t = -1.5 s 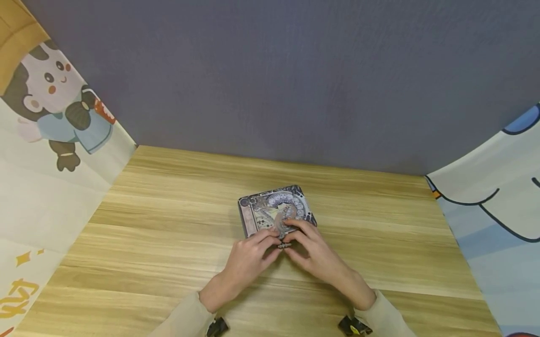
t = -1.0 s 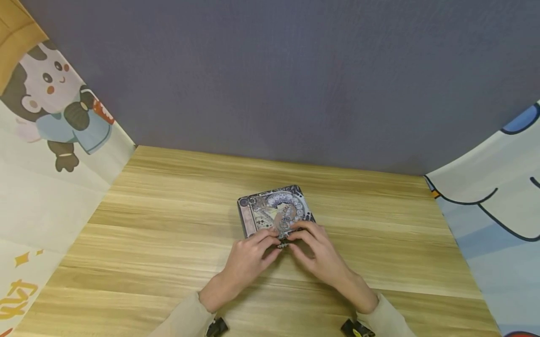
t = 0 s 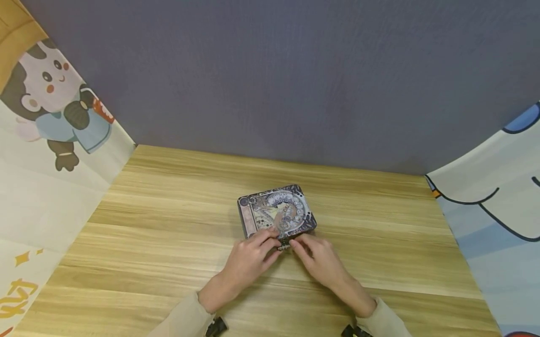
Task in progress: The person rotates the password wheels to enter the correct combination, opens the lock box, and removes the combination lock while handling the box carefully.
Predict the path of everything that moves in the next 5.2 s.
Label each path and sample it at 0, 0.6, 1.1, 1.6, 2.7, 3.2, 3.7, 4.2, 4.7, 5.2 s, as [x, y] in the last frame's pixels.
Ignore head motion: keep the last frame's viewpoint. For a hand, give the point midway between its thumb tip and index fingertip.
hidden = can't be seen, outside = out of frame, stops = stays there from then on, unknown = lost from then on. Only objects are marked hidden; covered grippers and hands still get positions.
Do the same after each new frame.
left hand: [282, 250] [282, 255] [280, 257] [280, 260] [285, 267] [283, 262] [282, 258] stops
right hand: [295, 248] [293, 254] [290, 258] stops

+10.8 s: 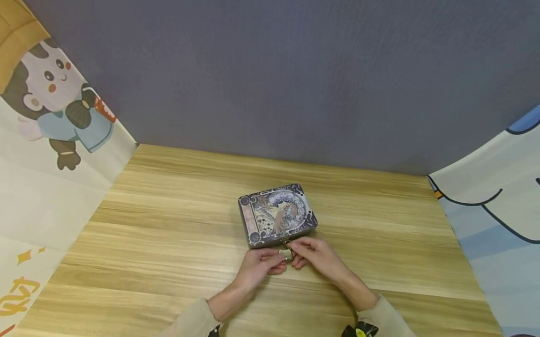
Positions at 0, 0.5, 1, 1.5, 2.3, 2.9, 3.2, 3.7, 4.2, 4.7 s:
right hand: [293, 249] [293, 249] [293, 250] [294, 252] [294, 251] [293, 255] [293, 257] [293, 259] [295, 259] [298, 259]

